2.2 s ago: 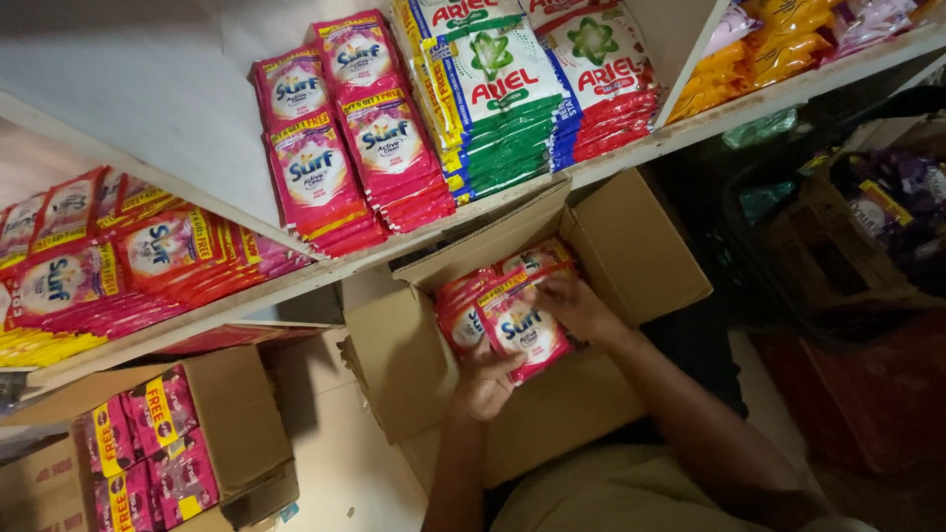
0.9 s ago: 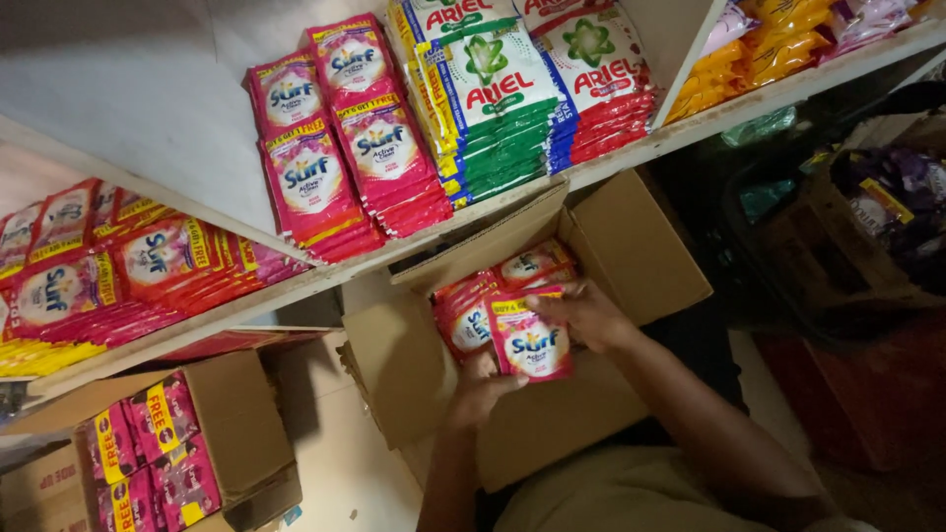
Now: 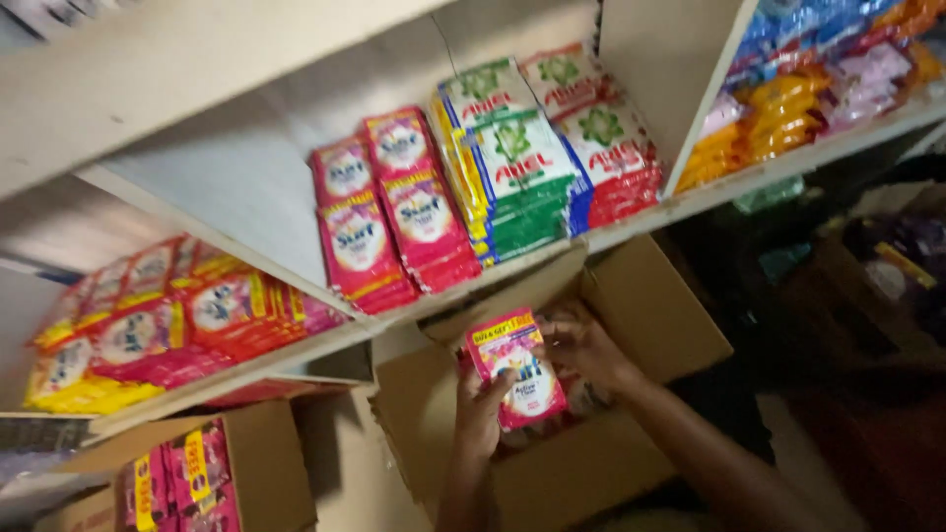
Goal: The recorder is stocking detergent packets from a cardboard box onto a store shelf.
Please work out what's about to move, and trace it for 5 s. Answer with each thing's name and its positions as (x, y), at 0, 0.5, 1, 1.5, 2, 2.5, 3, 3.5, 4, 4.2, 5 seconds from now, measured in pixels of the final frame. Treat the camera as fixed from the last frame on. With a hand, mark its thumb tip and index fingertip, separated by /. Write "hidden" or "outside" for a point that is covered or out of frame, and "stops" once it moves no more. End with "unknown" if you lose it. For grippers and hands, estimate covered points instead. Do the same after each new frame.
pink Surf detergent packet: (516, 371) (435, 263) (420, 213) (427, 201) (443, 203) (430, 199) stops
red-orange Surf detergent packet: (548, 316) (548, 316) (548, 316) (548, 316) (548, 316) (548, 316) (548, 316) (548, 316) (547, 309) (550, 308) (528, 344)
left hand: (507, 371)/(505, 348) (411, 263)/(403, 250) (401, 212)/(397, 207) (416, 199)/(407, 173) (430, 202)/(420, 178) (418, 218)/(396, 182) (512, 366)/(512, 350) (509, 381)/(501, 354) (516, 384)/(512, 365) (518, 395)/(514, 371) (512, 375)/(512, 343)
right hand: (536, 350)/(528, 335) (454, 230)/(469, 237) (455, 204)/(438, 192) (432, 266)/(418, 226) (444, 299)/(435, 239) (524, 350)/(502, 332) (564, 341)/(559, 324) (566, 345)/(557, 325) (566, 339)/(560, 323) (563, 339)/(559, 319) (584, 347)/(572, 334)

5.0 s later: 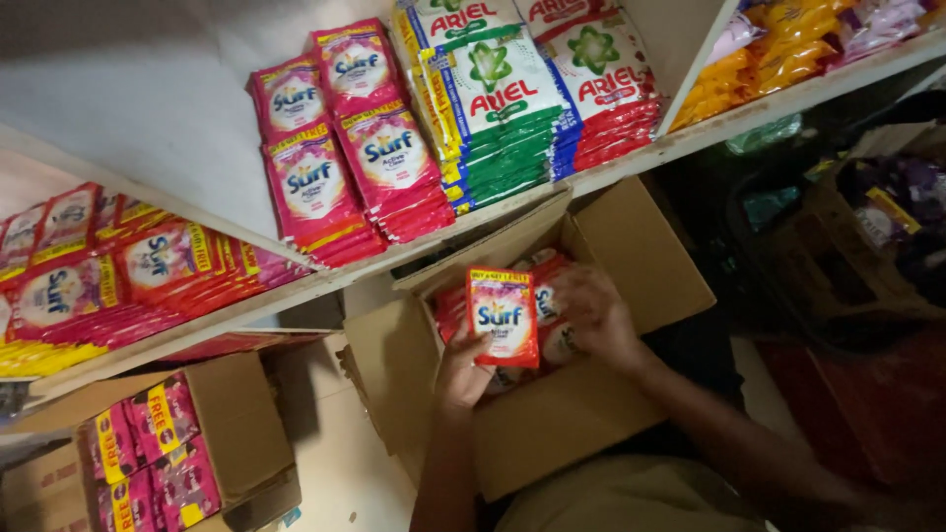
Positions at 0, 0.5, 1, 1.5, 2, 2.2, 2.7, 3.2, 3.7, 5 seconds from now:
red-orange Surf detergent packet: (503, 318) (520, 333) (502, 317) (500, 329) (437, 283) (404, 229) (328, 113) (298, 99) (296, 90) (296, 90)
left hand: (488, 337)/(489, 303) (509, 346)/(509, 325) (489, 344)/(488, 313) (482, 340)/(483, 313) (390, 285)/(395, 275) (355, 230)/(357, 225) (288, 123)/(255, 91) (328, 127)/(314, 109) (335, 147)/(315, 111) (508, 359)/(494, 336)
right hand: (564, 309)/(552, 295) (545, 286)/(528, 281) (523, 347)/(516, 318) (521, 315)/(521, 316) (467, 252)/(467, 255) (434, 200)/(434, 200) (372, 109)/(358, 79) (338, 134)/(341, 119) (406, 143)/(381, 113) (559, 346)/(557, 334)

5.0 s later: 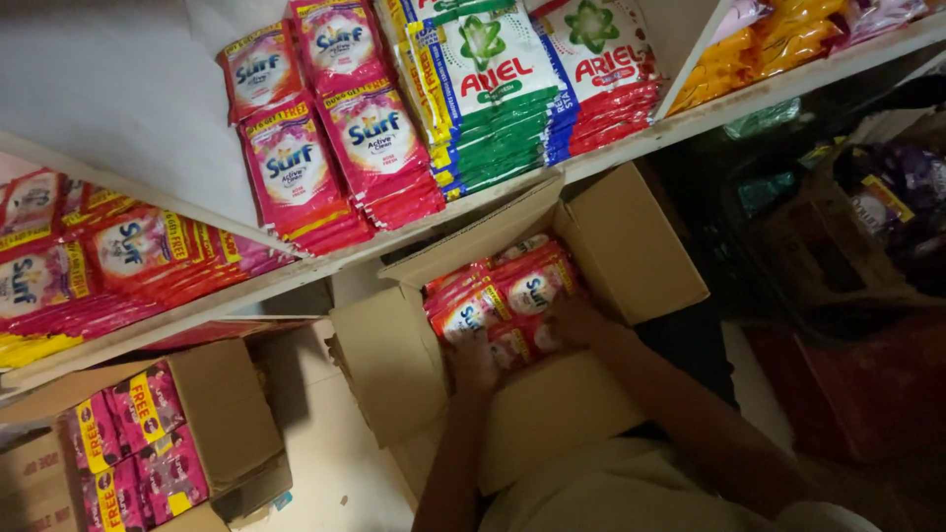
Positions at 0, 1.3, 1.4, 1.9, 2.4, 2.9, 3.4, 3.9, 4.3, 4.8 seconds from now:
pink Surf detergent packet: hidden (500, 309) (495, 307) (501, 326) (519, 329) (488, 309) (518, 302) (527, 308) (487, 299) (386, 195)
left hand: (501, 347)/(486, 324) (498, 320)/(487, 308) (489, 316)/(484, 302) (473, 318)/(499, 297) (505, 330)/(499, 300) (461, 317)/(478, 292) (509, 332)/(503, 298) (520, 343)/(514, 319) (457, 316)/(463, 311) (343, 217)/(333, 206)
right hand: (552, 332)/(551, 320) (543, 273)/(524, 284) (533, 292)/(520, 297) (518, 309)/(523, 299) (533, 266)/(527, 278) (523, 326)/(527, 327) (539, 279)/(535, 275) (528, 283)/(527, 280) (511, 289)/(510, 272) (401, 158)/(402, 146)

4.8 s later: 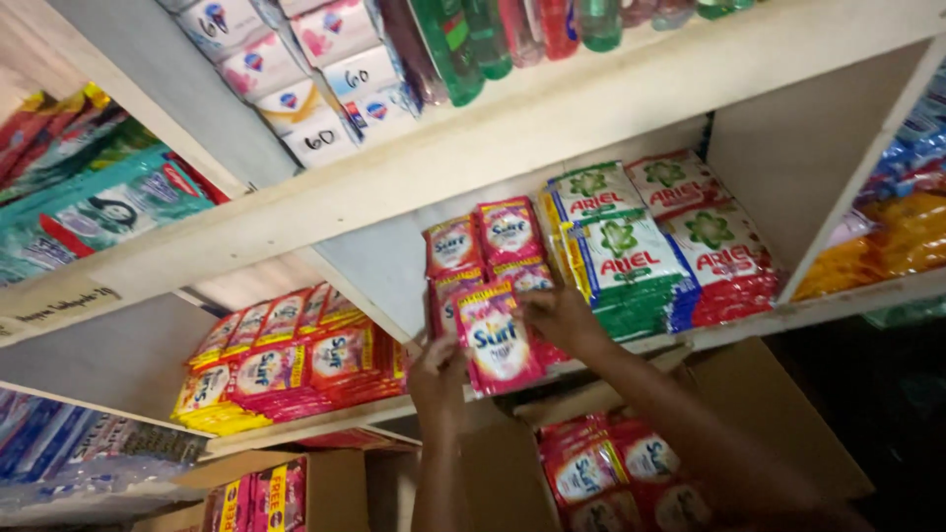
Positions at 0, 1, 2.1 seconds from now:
pink Surf detergent packet: (497, 338) (456, 304) (455, 295)
left hand: (470, 350)/(463, 342) (432, 318)/(431, 320) (563, 466)/(558, 438)
right hand: (519, 312)/(520, 304) (480, 283)/(482, 281) (648, 501)/(651, 495)

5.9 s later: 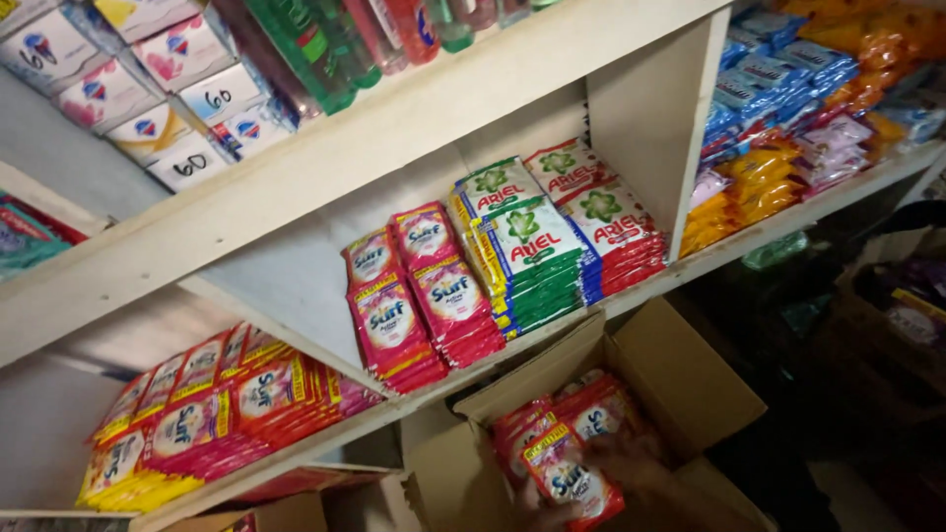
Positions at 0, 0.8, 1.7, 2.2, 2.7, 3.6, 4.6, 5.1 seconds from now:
red-orange Surf detergent packet: (569, 477) (580, 477) (548, 425) (535, 432) (531, 428) (534, 449) (554, 468) (444, 316)
right hand: (582, 460)/(572, 456) (579, 451)/(580, 450) (575, 432)/(569, 426) (575, 434)/(577, 434) (581, 390)/(577, 395) (582, 499)/(571, 469) (574, 455)/(588, 460) (468, 303)/(478, 307)

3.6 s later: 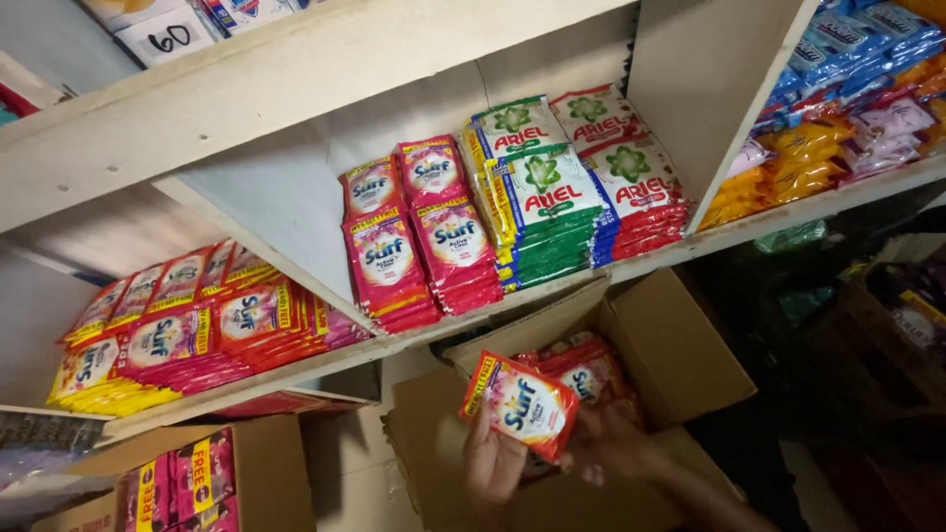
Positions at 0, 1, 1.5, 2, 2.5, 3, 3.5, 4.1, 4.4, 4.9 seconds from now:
red-orange Surf detergent packet: (520, 405) (536, 424) (446, 261) (387, 204) (396, 212) (365, 195) stops
pink Surf detergent packet: hidden hidden hidden hidden hidden hidden hidden (541, 438) (539, 432) (532, 405)
left hand: (476, 401)/(501, 382) (517, 435)/(518, 433) (416, 277)/(404, 270) (339, 164)/(336, 148) (363, 175)/(354, 161) (389, 239)/(390, 210) (526, 398)/(527, 393) (531, 430)/(523, 413) (540, 437)/(539, 434) (524, 406)/(519, 394)
right hand: (564, 458)/(555, 428) (558, 415)/(572, 421) (474, 250)/(484, 255) (399, 169)/(402, 152) (400, 183)/(398, 168) (461, 213)/(455, 200) (570, 349)/(577, 347) (575, 403)/(577, 401) (575, 407)/(573, 404) (571, 371)/(565, 374)

